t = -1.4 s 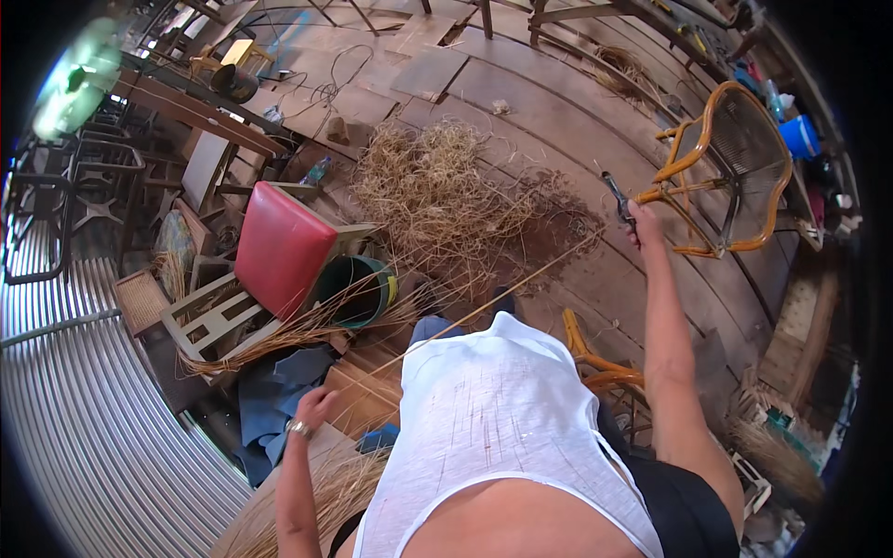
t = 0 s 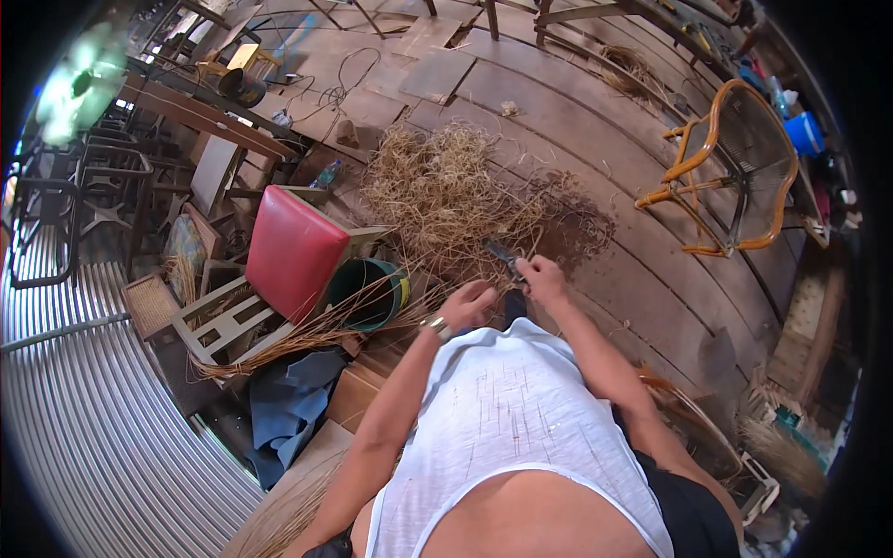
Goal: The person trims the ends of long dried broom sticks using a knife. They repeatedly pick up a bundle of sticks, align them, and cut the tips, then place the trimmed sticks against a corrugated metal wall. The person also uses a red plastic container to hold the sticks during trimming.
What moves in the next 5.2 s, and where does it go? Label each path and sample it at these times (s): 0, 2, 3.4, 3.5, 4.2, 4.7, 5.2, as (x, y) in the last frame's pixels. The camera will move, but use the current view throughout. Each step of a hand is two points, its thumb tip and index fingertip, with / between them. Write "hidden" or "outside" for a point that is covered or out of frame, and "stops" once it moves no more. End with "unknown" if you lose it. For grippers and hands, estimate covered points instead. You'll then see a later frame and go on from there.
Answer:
black metal shaving knife (spokeshave): (511, 262) (499, 274) (487, 318) (485, 313) (495, 277) (572, 234) (760, 211)
long thin dried cane strip: (500, 286) (508, 299) (486, 278) (485, 282) (502, 291) (513, 295) (401, 381)
left hand: (492, 291)/(491, 292) (502, 312)/(498, 311) (472, 254)/(465, 244) (475, 261)/(469, 251) (497, 282)/(507, 303) (471, 333)/(455, 343) (326, 439)/(323, 452)
right hand: (519, 261)/(524, 275) (518, 275)/(523, 279) (505, 315)/(510, 306) (504, 314)/(508, 307) (506, 276)/(520, 288) (578, 232)/(582, 243) (766, 201)/(762, 216)

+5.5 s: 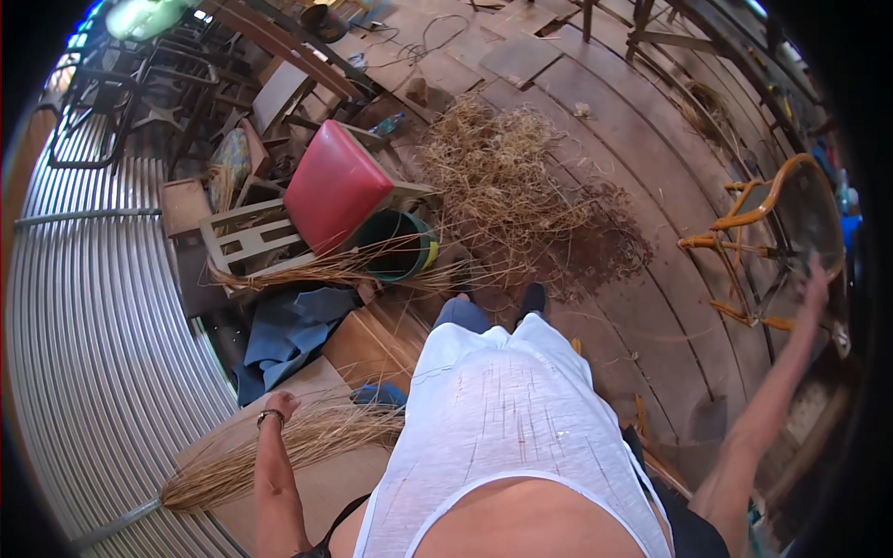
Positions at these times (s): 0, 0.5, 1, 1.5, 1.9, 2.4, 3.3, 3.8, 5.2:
black metal shaving knife (spokeshave): (801, 259) (523, 222) (532, 214) (504, 227) (595, 155) (436, 220) (445, 322) (582, 225) (599, 209)
long thin dried cane strip: (438, 313) (531, 256) (524, 249) (517, 252) (428, 308) (406, 231) (303, 360) (540, 290) (181, 525)
left hand: (298, 393)/(288, 397) (526, 257)/(528, 262) (512, 260)/(517, 277) (512, 270)/(514, 278) (388, 328)/(401, 326) (385, 221)/(393, 221) (74, 412)/(73, 401) (493, 343)/(497, 343) outside
right hand: (813, 254)/(806, 259) (534, 221)/(545, 241) (542, 212)/(551, 233) (510, 216)/(524, 230) (600, 151)/(605, 164) (440, 201)/(441, 221) (443, 306)/(454, 320) (583, 220)/(587, 230) (597, 202)/(607, 211)

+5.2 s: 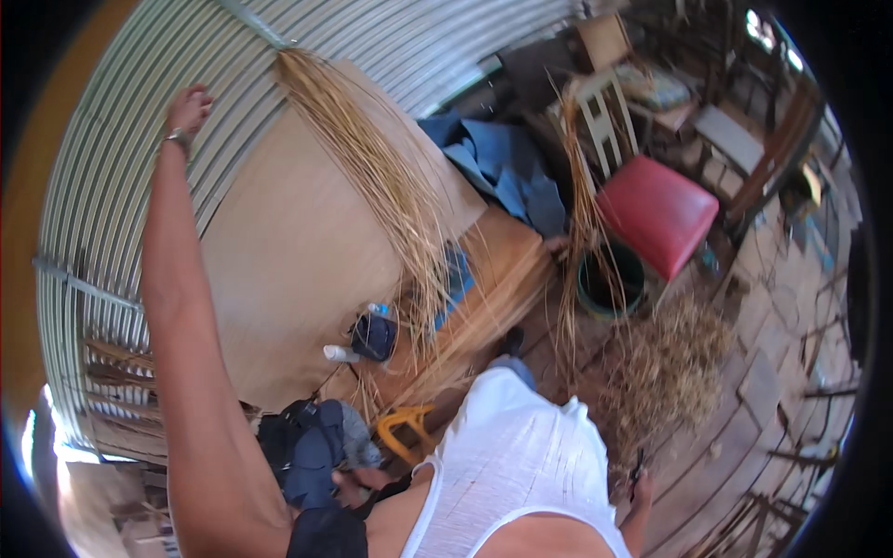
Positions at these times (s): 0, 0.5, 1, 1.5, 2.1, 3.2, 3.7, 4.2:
black metal shaving knife (spokeshave): (638, 472) hidden hidden hidden (607, 373) (611, 515) (615, 527) (585, 469)
long thin dried cane strip: (258, 81) (254, 67) (273, 63) hidden hidden hidden hidden hidden
left hand: (201, 92)/(206, 86) (231, 77)/(236, 72) (260, 67)/(265, 63) (290, 102)/(295, 103) (377, 109)/(372, 116) (506, 251)/(497, 247) (488, 213)/(481, 209) (535, 271)/(533, 275)
right hand: (644, 469)/(635, 479) (625, 328)/(616, 340) (617, 317)/(610, 331) (619, 332)/(611, 346) (613, 374)/(604, 383) (614, 522)/(603, 522) (619, 535)/(607, 535) (591, 474)/(587, 481)

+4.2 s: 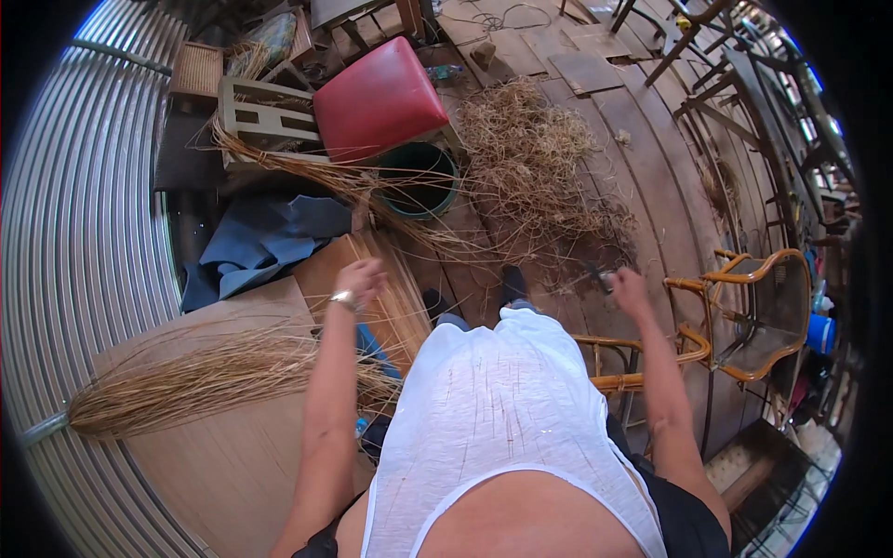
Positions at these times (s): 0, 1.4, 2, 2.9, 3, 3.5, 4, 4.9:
black metal shaving knife (spokeshave): (604, 279) (545, 257) (482, 270) (624, 220) (659, 223) (586, 229) (502, 273) (484, 251)
long thin dried cane strip: (488, 261) (483, 281) (485, 244) (496, 286) (438, 266) (461, 221) (459, 262) (487, 273)
left hand: (378, 259)/(381, 262) (461, 273)/(451, 268) (489, 217)/(481, 202) (436, 312)/(434, 331) (388, 301)/(397, 313) (424, 241)/(427, 238) (447, 205)/(443, 198) (483, 278)/(470, 269)
right hand: (612, 274)/(617, 280) (558, 253)/(564, 251) (494, 265)/(502, 265) (633, 223)/(626, 233) (668, 222)/(663, 234) (603, 226)/(603, 231) (514, 265)/(518, 274) (492, 251)/(497, 260)

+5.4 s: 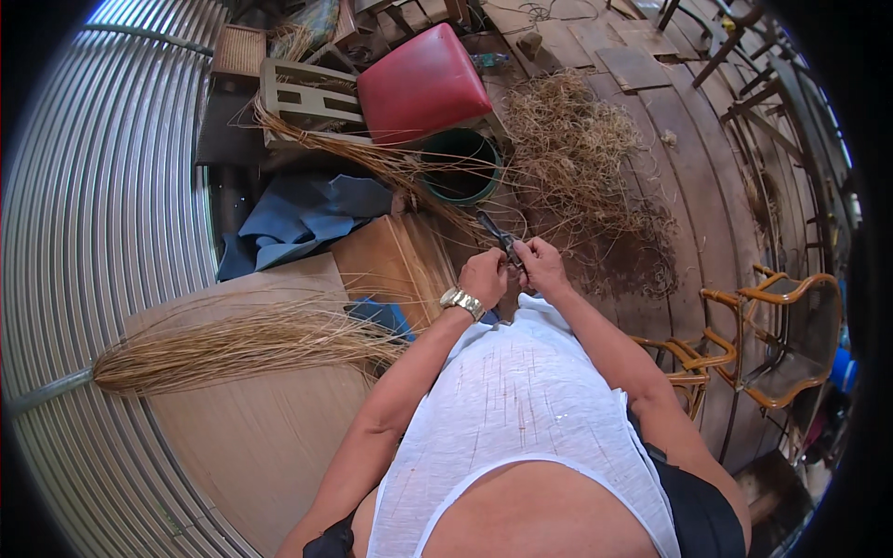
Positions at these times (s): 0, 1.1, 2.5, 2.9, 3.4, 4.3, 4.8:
black metal shaving knife (spokeshave): (508, 246) (617, 195) (576, 228) (549, 237) (532, 237) (513, 243) (666, 202)
long thin dried cane strip: (509, 262) (530, 263) (582, 232) (557, 242) (544, 236) (525, 240) (542, 272)
left hand: (504, 266)/(501, 260) (420, 332)/(415, 347) (458, 292)/(447, 277) (541, 245)/(543, 272) (531, 249)/(525, 245) (510, 262)/(514, 271) (377, 345)/(378, 347)
right hand: (517, 244)/(521, 257) (618, 195)/(620, 209) (588, 225)/(592, 241) (557, 235)/(562, 251) (542, 235)/(548, 252) (521, 239)/(529, 252) (674, 200)/(671, 211)

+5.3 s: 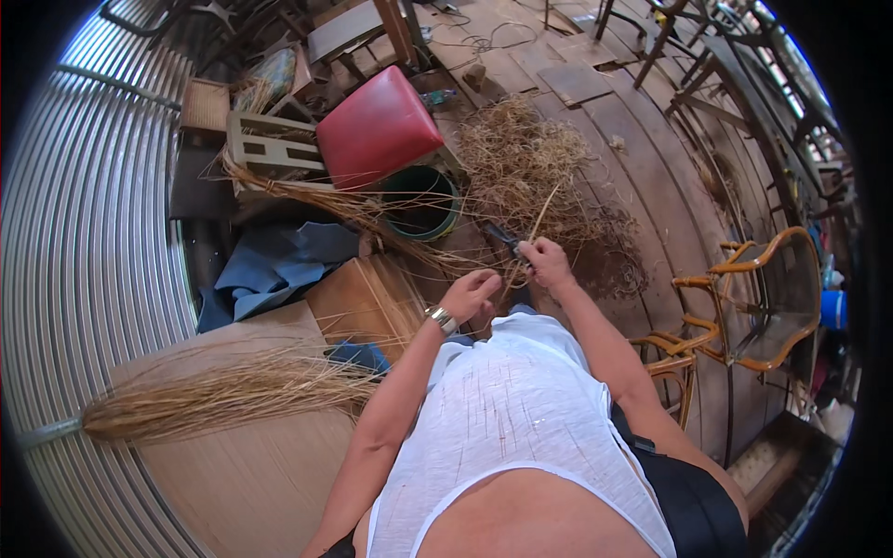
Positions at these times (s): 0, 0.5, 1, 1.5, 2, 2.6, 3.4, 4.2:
black metal shaving knife (spokeshave): (513, 246) (590, 239) (595, 229) (556, 272) (618, 223) (595, 217) (593, 215) (562, 232)
long thin dried cane strip: (519, 261) (531, 280) (492, 273) (485, 288) (394, 250) (373, 332) (358, 371) (71, 460)
left hand: (495, 275)/(500, 282) (446, 324)/(438, 328) (348, 346)/(336, 344) (391, 286)/(386, 290) (184, 269)/(183, 274) (105, 465)/(103, 462) (122, 515)/(115, 516) (69, 478)/(66, 476)
right hand: (522, 244)/(529, 257) (599, 238)/(599, 253) (600, 234)/(597, 246) (572, 275)/(573, 281) (627, 223)/(627, 232) (603, 211)/(607, 212) (601, 209)/(602, 206) (559, 222)/(570, 222)

